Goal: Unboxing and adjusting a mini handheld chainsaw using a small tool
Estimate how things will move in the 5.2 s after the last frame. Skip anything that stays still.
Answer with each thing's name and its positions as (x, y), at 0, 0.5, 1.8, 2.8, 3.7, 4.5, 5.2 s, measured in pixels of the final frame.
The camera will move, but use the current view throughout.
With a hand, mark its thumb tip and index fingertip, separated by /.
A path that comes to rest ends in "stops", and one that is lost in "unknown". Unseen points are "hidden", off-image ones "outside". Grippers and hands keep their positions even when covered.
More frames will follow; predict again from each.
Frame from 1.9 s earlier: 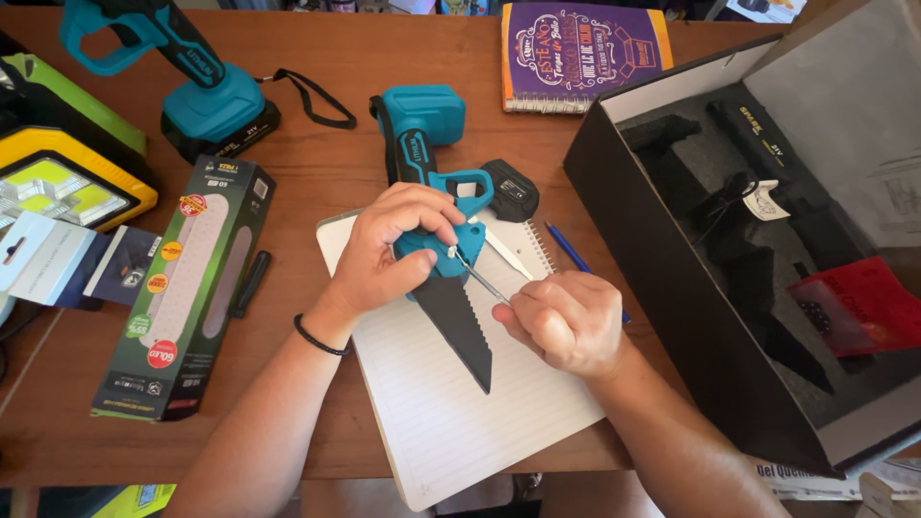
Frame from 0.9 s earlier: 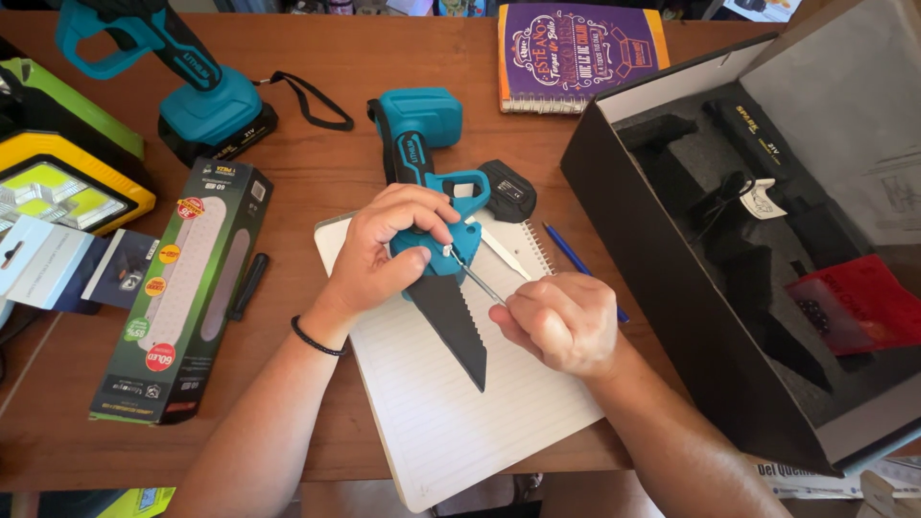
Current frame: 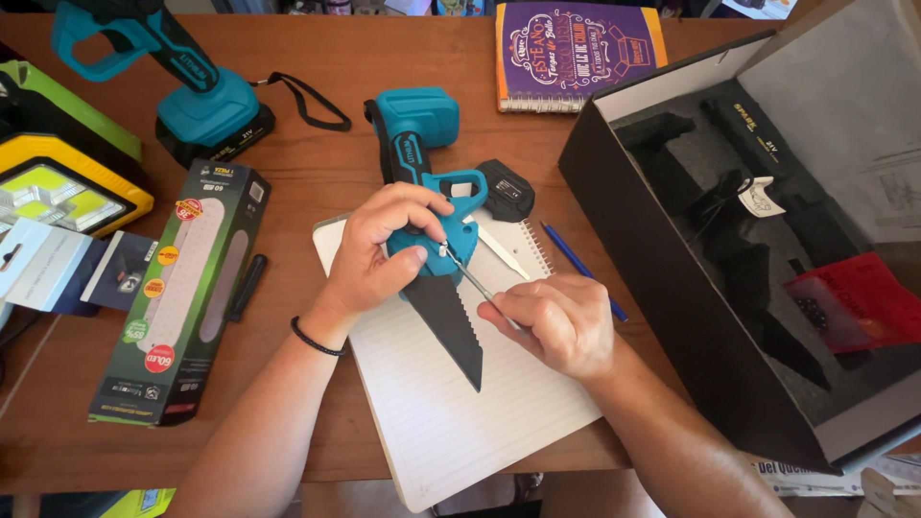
small silver screwdriver: (485, 294) (485, 291) (484, 295) (492, 289) (487, 296) (485, 297) (521, 291)
right hand: (489, 307)/(494, 299) (484, 303)/(479, 296) (488, 308)/(492, 323) (488, 303)/(509, 298) (477, 304)/(496, 303) (486, 306)/(471, 296) (530, 302)/(499, 272)

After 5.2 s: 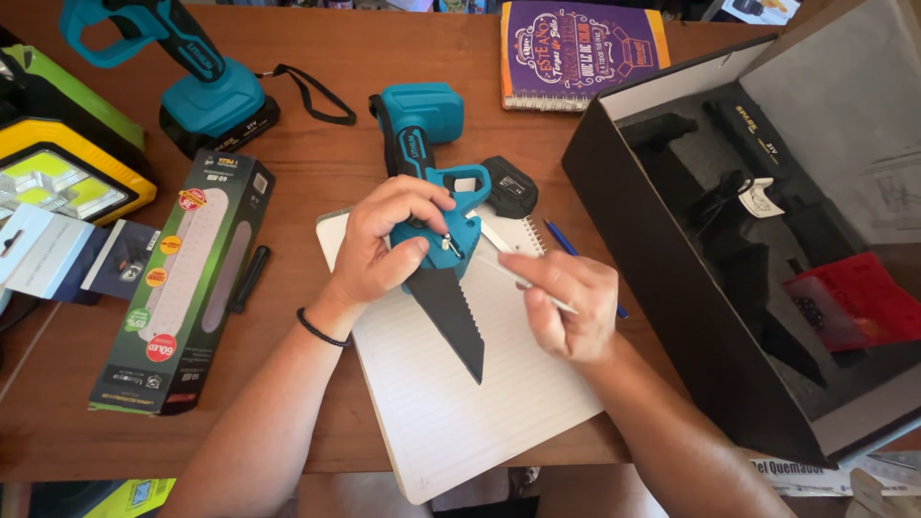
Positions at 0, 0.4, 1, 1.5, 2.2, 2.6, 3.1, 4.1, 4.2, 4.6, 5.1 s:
small silver screwdriver: (527, 285) (520, 260) (524, 252) (524, 253) (521, 255) (517, 278) (501, 287) (484, 287) (484, 288) (484, 285) (490, 282)
right hand: (535, 295)/(505, 265) (525, 266)/(491, 244) (529, 267)/(494, 249) (528, 266)/(493, 248) (523, 277)/(489, 252) (513, 286)/(502, 276) (511, 301)/(491, 291) (486, 323)/(477, 302) (483, 324)/(475, 303) (489, 320)/(476, 293) (491, 306)/(480, 283)

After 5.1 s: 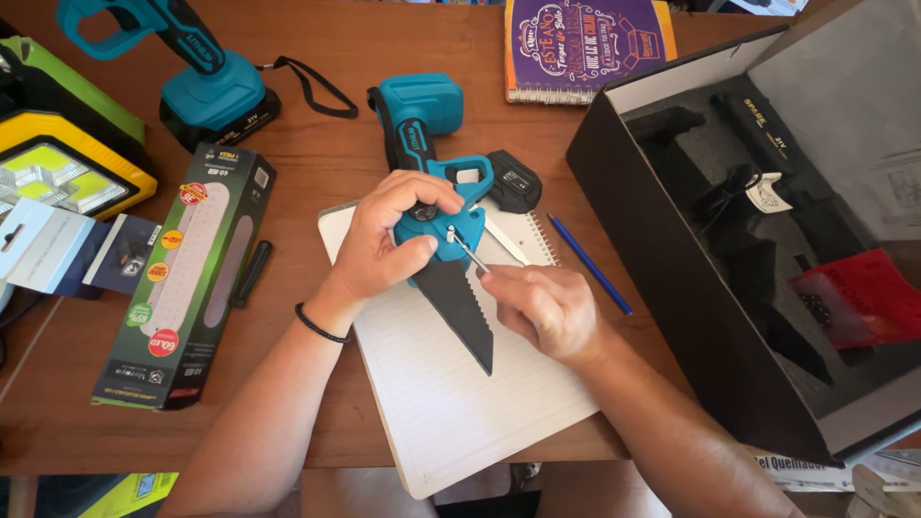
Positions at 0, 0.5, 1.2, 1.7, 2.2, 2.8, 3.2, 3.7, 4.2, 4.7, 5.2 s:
right hand: (493, 303)/(482, 280) (494, 284)/(489, 267) stops

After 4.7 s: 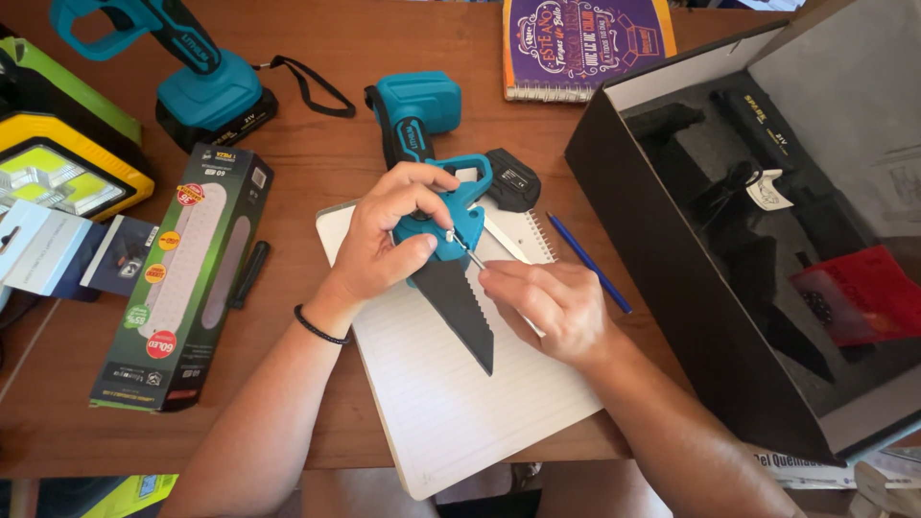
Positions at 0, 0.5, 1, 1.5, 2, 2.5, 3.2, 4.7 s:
small silver screwdriver: (497, 282) (498, 284) (497, 283) (497, 285) (495, 283) (507, 287) (501, 290) (514, 303)
left hand: (437, 241)/(446, 227) (438, 240)/(452, 220) (438, 241)/(451, 226) (437, 241)/(452, 217) (438, 240)/(452, 225) (438, 240)/(450, 219) (438, 242)/(450, 229) (437, 240)/(443, 206)
right hand: (496, 284)/(474, 278) (494, 288)/(483, 284) (492, 285)/(483, 283) (492, 290)/(482, 284) (489, 285)/(480, 281) (494, 287)/(486, 281) (494, 290)/(483, 286) (500, 297)/(490, 290)

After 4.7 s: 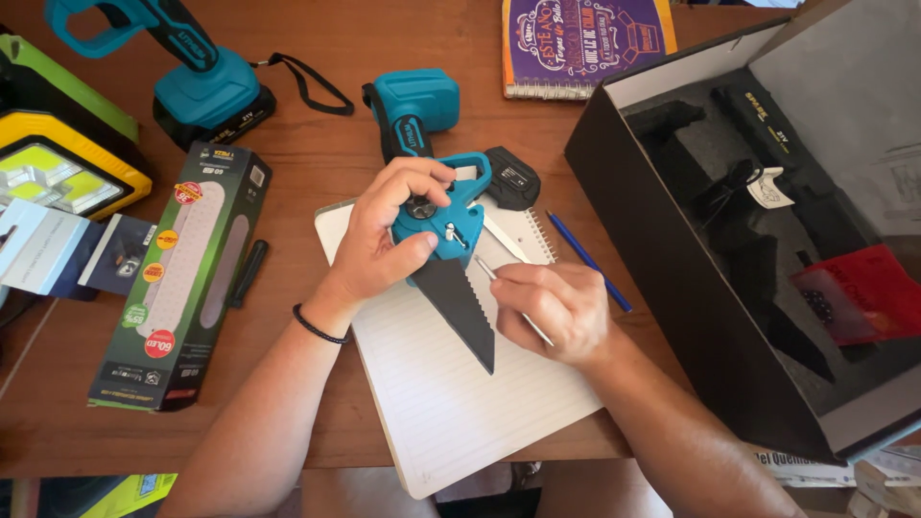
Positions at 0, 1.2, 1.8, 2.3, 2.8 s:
small silver screwdriver: (514, 302) (552, 224) (484, 281) (477, 287) (477, 287)
left hand: (436, 238)/(442, 204) (435, 237)/(450, 201) (418, 227)/(440, 188) (408, 215)/(424, 172) (406, 210)/(425, 171)
right hand: (499, 295)/(489, 289) (544, 223)/(533, 209) (514, 237)/(494, 238) (518, 223)/(516, 192) (509, 225)/(507, 207)

